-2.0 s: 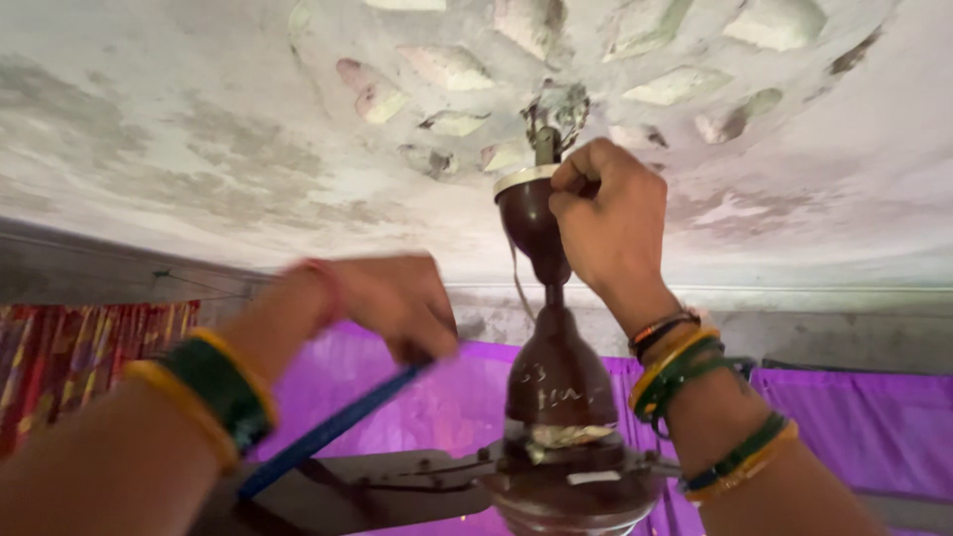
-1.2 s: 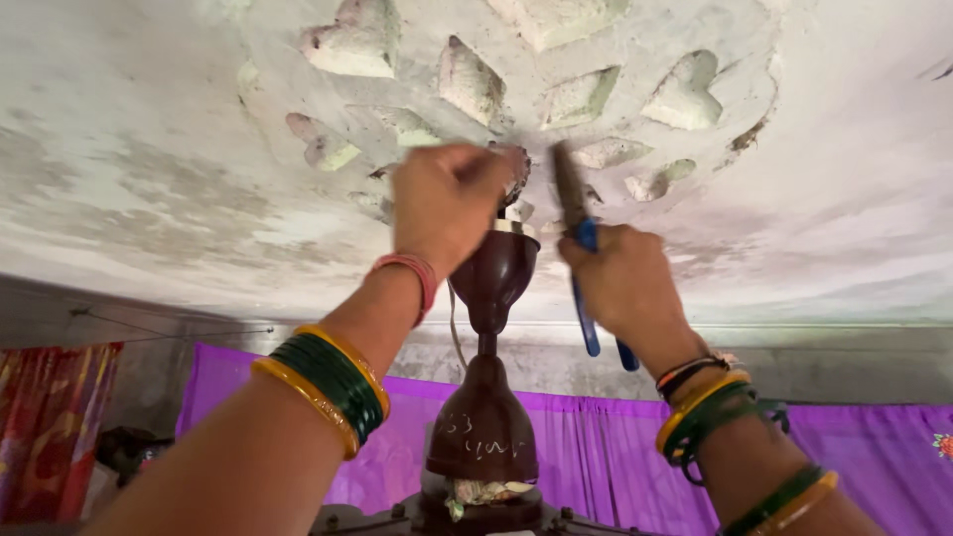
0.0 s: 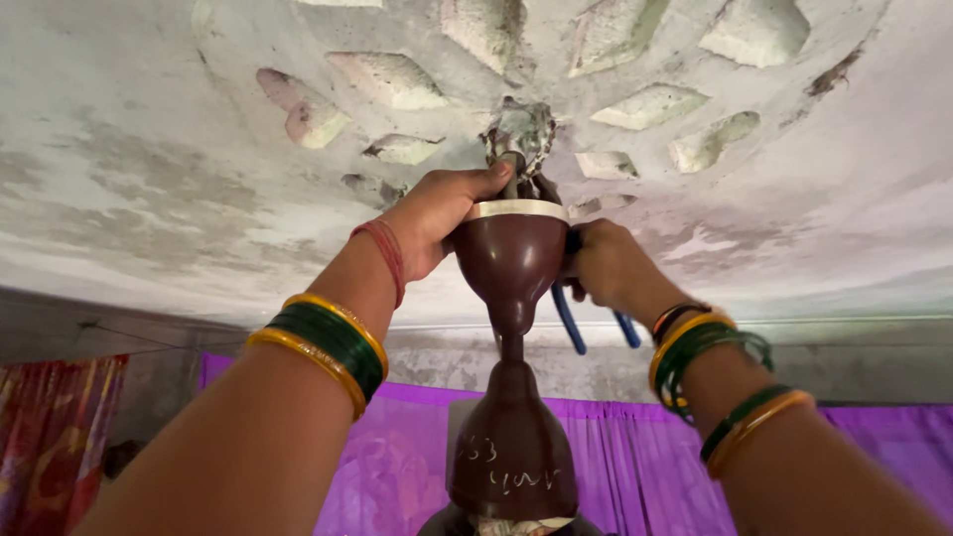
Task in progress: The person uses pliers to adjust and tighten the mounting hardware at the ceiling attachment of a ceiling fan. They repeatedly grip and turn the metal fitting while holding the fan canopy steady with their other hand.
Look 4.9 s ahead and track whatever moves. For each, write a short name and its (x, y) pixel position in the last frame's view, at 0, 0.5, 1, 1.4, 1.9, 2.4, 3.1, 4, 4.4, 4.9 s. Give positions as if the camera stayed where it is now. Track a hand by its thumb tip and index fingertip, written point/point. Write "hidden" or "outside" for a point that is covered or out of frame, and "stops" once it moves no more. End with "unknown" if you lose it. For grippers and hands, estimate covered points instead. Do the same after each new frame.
blue-handled pliers: (578, 261) (577, 248) (575, 244) (585, 240) (611, 224) (611, 228) (585, 239) (578, 284) (579, 302) (611, 311)
brown fan canopy cup with white rim: (511, 261) (510, 259) (509, 262) (514, 257) (516, 259) (514, 263) (510, 259) (519, 254) (515, 283) (523, 286)
left hand: (506, 163)/(520, 189) (504, 162)/(522, 190) (503, 165)/(520, 189) (489, 166)/(505, 181) (515, 170)/(529, 182) (508, 172)/(521, 180) (508, 178)/(524, 188) (524, 162)/(491, 206) (503, 197)/(504, 240) (503, 214)/(468, 213)
right hand: (558, 263)/(563, 275) (562, 264)/(568, 275) (565, 249)/(558, 262) (575, 247)/(568, 253) (588, 226)/(612, 233) (588, 229)/(617, 238) (564, 243)/(581, 242) (561, 241)/(571, 248) (568, 212)/(545, 244) (583, 216)/(578, 257)

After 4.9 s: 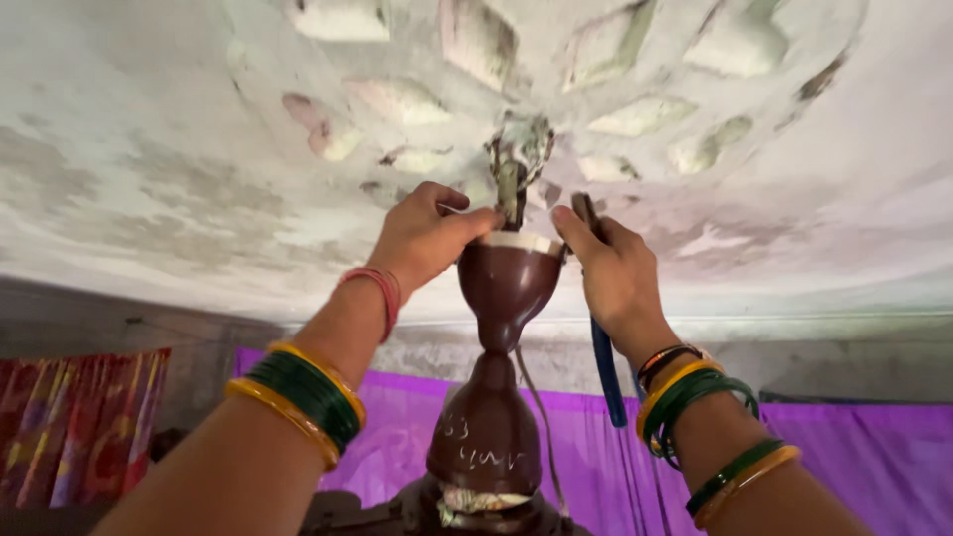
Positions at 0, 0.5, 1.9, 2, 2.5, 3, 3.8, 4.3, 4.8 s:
blue-handled pliers: (599, 305) (654, 223) (638, 246) (627, 248) (598, 251) (603, 250) (624, 208) (615, 241) (610, 236)
left hand: (495, 216)/(467, 214) (576, 152)/(547, 140) (510, 181)/(501, 204) (527, 178)/(500, 210) (531, 192)/(512, 198) (524, 195)/(523, 198) stops
right hand: (570, 217)/(570, 254) (605, 183)/(613, 156) (636, 233)/(630, 269) (623, 239)/(613, 272) (587, 269)/(602, 296) (593, 266)/(598, 288) (622, 207)/(631, 231) (613, 251)/(621, 271) (601, 240)/(617, 258)

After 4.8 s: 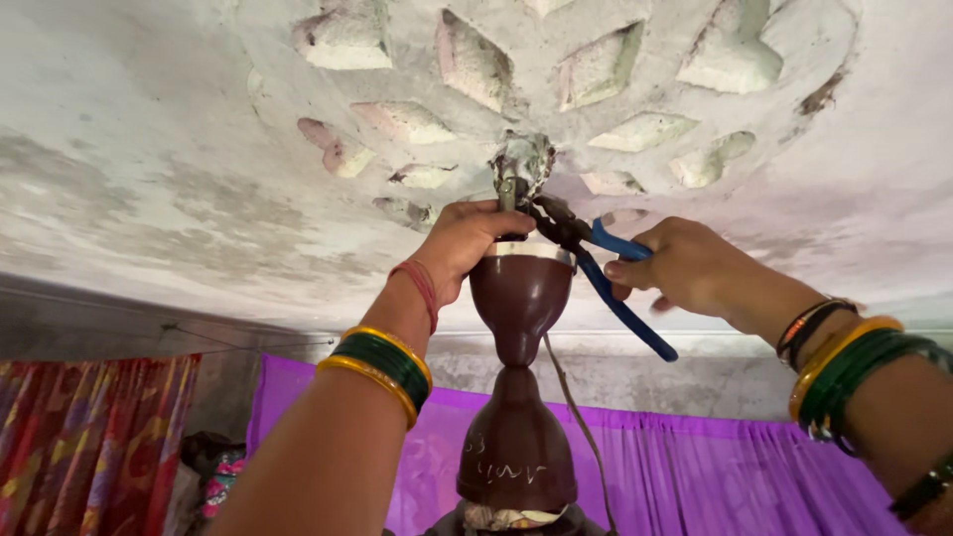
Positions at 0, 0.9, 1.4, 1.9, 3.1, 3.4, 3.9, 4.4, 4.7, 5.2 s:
blue-handled pliers: (610, 261) (604, 251) (607, 254) (604, 254) (592, 268) (603, 240) (600, 233) (630, 280) (617, 348) (393, 439)
left hand: (528, 218)/(531, 221) (523, 222)/(526, 215) (520, 226)/(530, 220) (522, 223)/(524, 219) (519, 232)/(522, 228) (513, 226)/(526, 221) (513, 226)/(522, 219) (520, 228)/(518, 229) (507, 217)/(498, 232) (468, 244)/(471, 255)
right hand: (601, 264)/(618, 281) (599, 249)/(611, 272) (599, 244)/(618, 271) (594, 242)/(616, 277) (586, 245)/(567, 289) (596, 221)/(598, 258) (595, 217)/(612, 233) (626, 275)/(658, 280) (602, 352)/(640, 350) (417, 459)/(407, 428)

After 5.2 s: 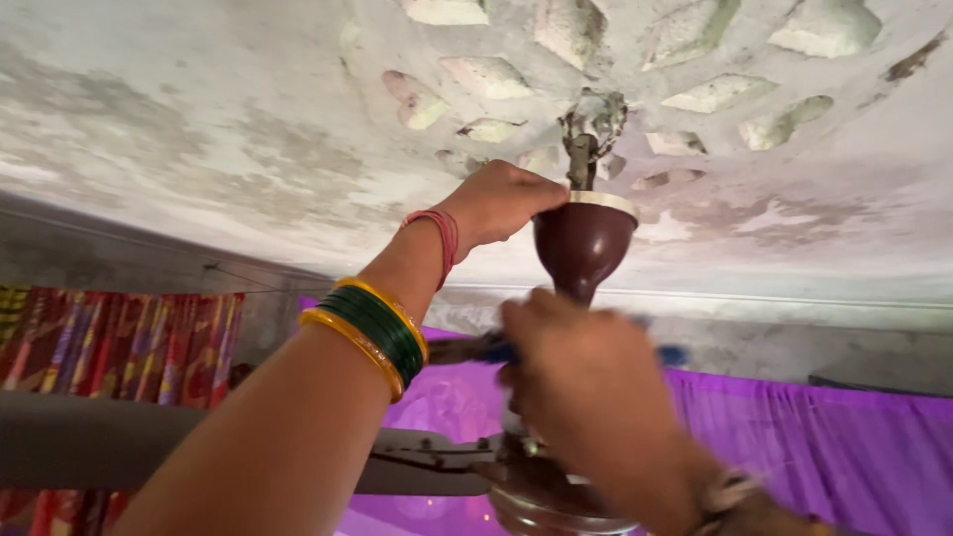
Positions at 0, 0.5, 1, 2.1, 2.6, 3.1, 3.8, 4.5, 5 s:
blue-handled pliers: (529, 351) (396, 416) (367, 455) (410, 461) hidden hidden hidden hidden hidden
left hand: (570, 190)/(562, 203) (404, 371)/(416, 387) (391, 417)/(378, 433) (480, 265)/(450, 269) (615, 123)/(580, 140) (597, 142)/(580, 130) (598, 128)/(595, 123) (598, 123)/(592, 125) (598, 124)/(588, 128)
right hand: (528, 375)/(524, 347) (382, 441)/(387, 385) (366, 460)/(388, 423) (541, 259)/(561, 257) (669, 134)/(653, 145) (611, 150)/(596, 153) (611, 144)/(597, 149) (627, 149)/(612, 146) (609, 146)/(598, 140)

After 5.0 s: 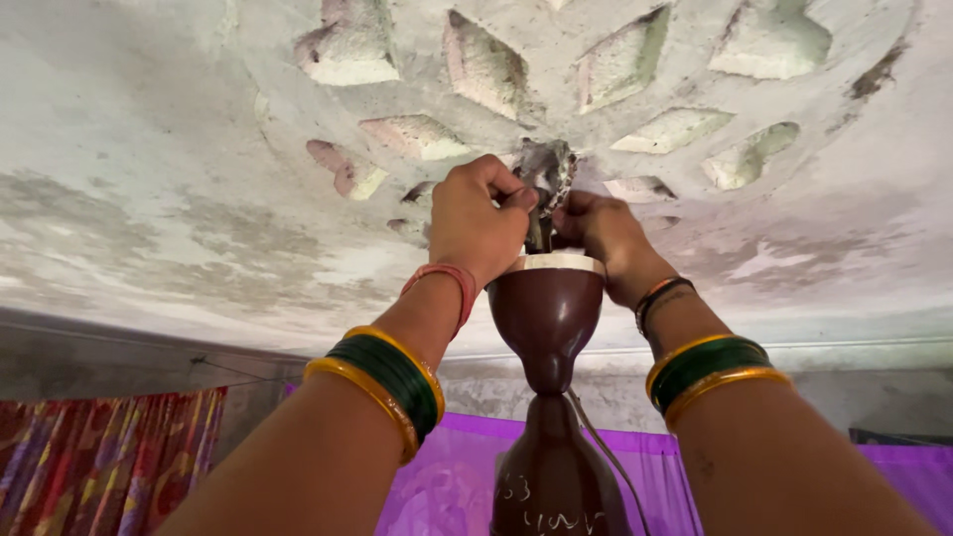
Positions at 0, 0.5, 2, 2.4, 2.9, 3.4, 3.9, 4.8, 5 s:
left hand: (529, 195)/(519, 199) (520, 199)/(514, 198) (523, 195)/(513, 201) (517, 202)/(512, 199) (521, 194)/(512, 196) (516, 201)/(509, 197) (512, 208)/(507, 199) outside outside
right hand: (554, 214)/(541, 207) (559, 219)/(551, 224) (551, 214)/(535, 196) (559, 215)/(550, 220) (558, 211)/(542, 217) (552, 218)/(537, 208) (558, 219)/(548, 228) (393, 449)/(392, 426) (406, 490)/(417, 469)

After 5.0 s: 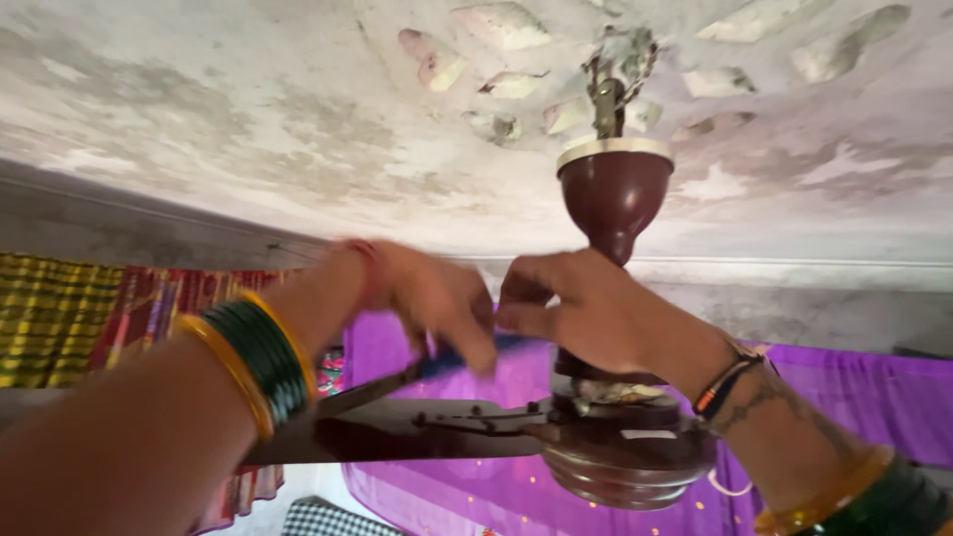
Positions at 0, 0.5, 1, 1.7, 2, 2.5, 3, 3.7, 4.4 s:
blue-handled pliers: (439, 365) (676, 162) (815, 103) (741, 165) (750, 158) (749, 158) (737, 162) (730, 158) (734, 136)
left hand: (487, 381)/(468, 367) (663, 198)/(669, 117) (664, 101)/(610, 90) (622, 131)/(620, 83) (626, 132)/(631, 77) (631, 123)/(608, 79) (623, 124)/(601, 82) (651, 116)/(603, 77) (641, 120)/(591, 88)
right hand: (511, 313)/(515, 303) (644, 227)/(704, 204) (782, 133)/(789, 165) (738, 136)/(731, 178) (736, 135)/(765, 186) (744, 150)/(747, 172) (756, 154)/(786, 174) (737, 163)/(785, 160) (818, 177)/(808, 120)

